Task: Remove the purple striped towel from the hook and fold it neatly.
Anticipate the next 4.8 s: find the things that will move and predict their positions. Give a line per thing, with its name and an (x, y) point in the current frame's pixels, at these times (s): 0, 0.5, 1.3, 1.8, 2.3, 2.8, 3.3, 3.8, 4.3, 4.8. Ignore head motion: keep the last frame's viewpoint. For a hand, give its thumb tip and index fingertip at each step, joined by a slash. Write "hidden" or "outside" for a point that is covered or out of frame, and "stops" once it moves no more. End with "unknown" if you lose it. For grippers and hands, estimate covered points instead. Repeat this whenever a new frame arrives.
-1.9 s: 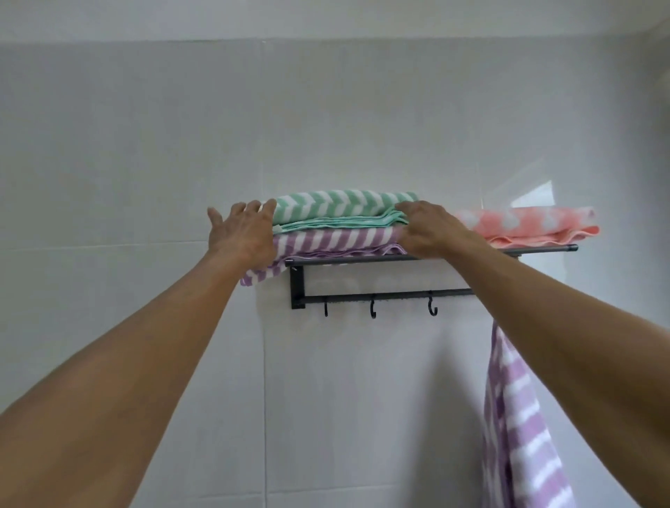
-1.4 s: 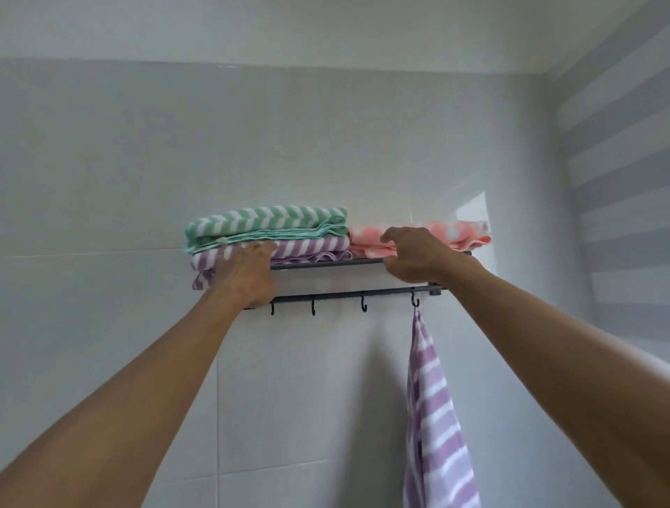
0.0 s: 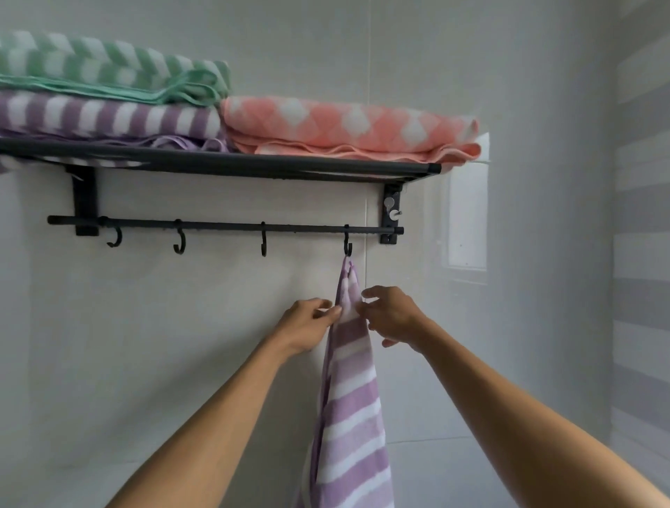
light purple and white striped towel: (351, 403) (348, 377) outside outside outside hidden outside outside outside outside
left hand: (340, 307)/(337, 316) (337, 261)/(331, 277) (279, 372)/(274, 401) outside outside outside outside outside outside outside
right hand: (360, 303)/(364, 293) (362, 255)/(368, 259) (425, 461)/(417, 482) outside outside outside outside outside outside outside

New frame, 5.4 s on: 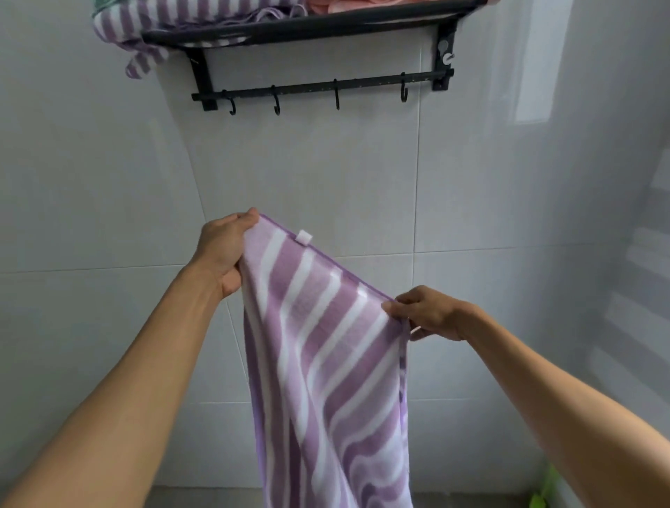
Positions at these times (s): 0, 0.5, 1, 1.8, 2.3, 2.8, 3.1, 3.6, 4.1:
light purple and white striped towel: (330, 367) (347, 392) (327, 386) (347, 411) (328, 434) (343, 401) (359, 398) (351, 391) (330, 390)
left hand: (260, 214)/(262, 224) (329, 284)/(310, 291) (239, 261)/(232, 267) (304, 305)/(308, 309) (295, 292)/(281, 308) (305, 272)/(313, 274) (315, 272)/(330, 271) (298, 265)/(310, 264) (229, 280)/(241, 283)
right hand: (382, 305)/(389, 324) (324, 255)/(338, 273) (411, 312)/(417, 329) (395, 314)/(393, 306) (396, 334)/(360, 288) (321, 269)/(333, 288) (318, 267)/(330, 278) (339, 307)/(353, 320) (408, 318)/(425, 302)

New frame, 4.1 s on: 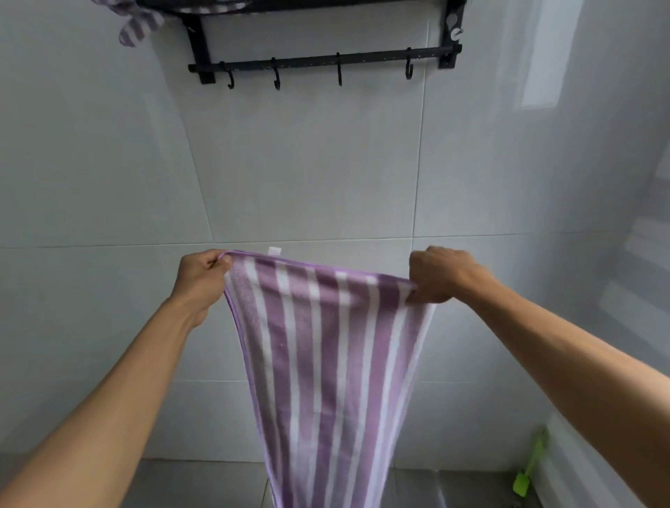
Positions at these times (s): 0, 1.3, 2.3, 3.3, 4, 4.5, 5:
light purple and white striped towel: (327, 367) (349, 347) (345, 336) (364, 374) (367, 392) (374, 364) (373, 390)
left hand: (227, 258)/(239, 261) (234, 238)/(247, 243) (245, 204)/(245, 216) (270, 250)/(276, 265) (275, 298)/(280, 310) (271, 272)/(282, 277) (287, 318)/(292, 324)
right hand: (406, 299)/(423, 283) (428, 248)/(437, 228) (424, 195)/(431, 206) (446, 249)/(436, 270) (443, 302)/(434, 312) (462, 270)/(439, 286) (445, 314)/(437, 315)

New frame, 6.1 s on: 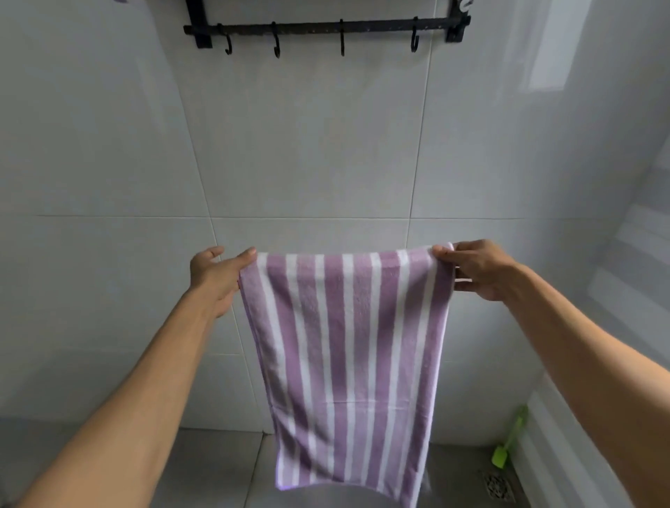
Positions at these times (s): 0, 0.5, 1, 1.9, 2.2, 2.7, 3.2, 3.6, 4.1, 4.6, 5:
light purple and white striped towel: (349, 367) (343, 346) (339, 371) (332, 364) (339, 294) (352, 339) (362, 375) (358, 343) (340, 342) (344, 336) (341, 337)
left hand: (258, 254)/(227, 250) (254, 252)/(235, 244) (243, 262)/(231, 257) (243, 277)/(241, 278) (257, 214)/(254, 201) (274, 234)/(275, 248) (266, 288)/(272, 290) (266, 283)/(250, 276) (263, 250)/(234, 243) (272, 265)/(262, 257) (271, 291)/(256, 270)
right hand: (430, 251)/(434, 259) (431, 235)/(441, 229) (427, 250)/(431, 253) (423, 273)/(428, 268) (434, 212)/(439, 189) (441, 252)/(427, 266) (436, 291)/(424, 303) (429, 281)/(427, 291) (434, 250)/(447, 246) (441, 253)/(443, 250) (436, 273)/(433, 255)

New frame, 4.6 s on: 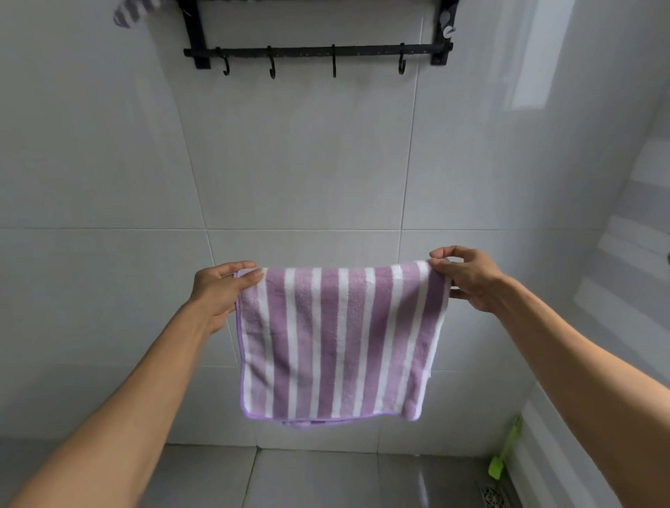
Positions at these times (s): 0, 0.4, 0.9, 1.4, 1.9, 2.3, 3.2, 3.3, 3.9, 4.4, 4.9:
light purple and white striped towel: (337, 344) (334, 345) (335, 353) (330, 345) (316, 327) (308, 346) (311, 179) (314, 186) (327, 273) (326, 318) (339, 339)
left hand: (267, 276)/(258, 268) (266, 301)/(252, 280) (259, 323)/(246, 299) (247, 317)/(234, 296) (255, 307)/(247, 304) (232, 283)/(241, 302) (209, 221)/(199, 203) (199, 204)/(195, 188) (203, 255)/(210, 257) (209, 277)/(238, 297) (256, 298)/(258, 315)
right hand: (429, 263)/(431, 260) (425, 282)/(422, 264) (425, 289)/(416, 276) (411, 278)/(408, 259) (400, 255)/(400, 258) (390, 283)/(376, 301) (426, 193)/(425, 183) (427, 172)/(430, 176) (428, 237)/(422, 225) (419, 298)/(409, 292) (447, 299)/(398, 336)

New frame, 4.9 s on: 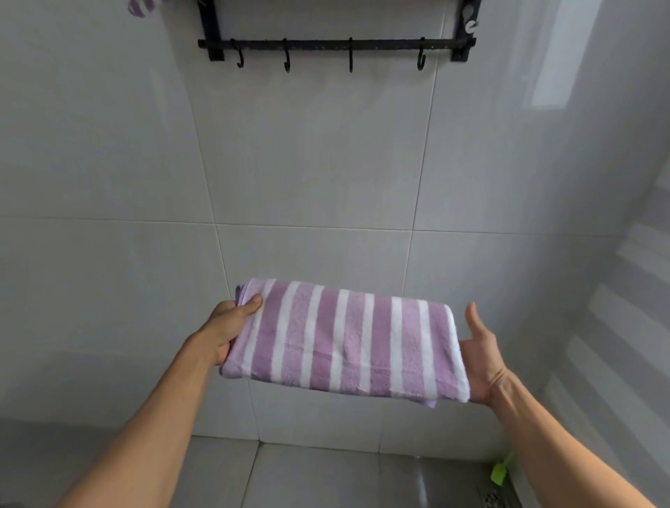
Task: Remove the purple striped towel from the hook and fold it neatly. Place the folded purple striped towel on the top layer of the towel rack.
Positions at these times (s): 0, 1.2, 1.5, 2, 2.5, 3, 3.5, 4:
light purple and white striped towel: (348, 341) (311, 359) (337, 331) (500, 297) (526, 42) outside outside outside
left hand: (264, 297)/(265, 314) (234, 330)/(215, 299) (244, 299)/(258, 298) (359, 252)/(344, 215) outside outside outside outside
right hand: (460, 305)/(408, 340) (389, 376)/(397, 370) (455, 354)/(447, 304) outside outside outside outside outside

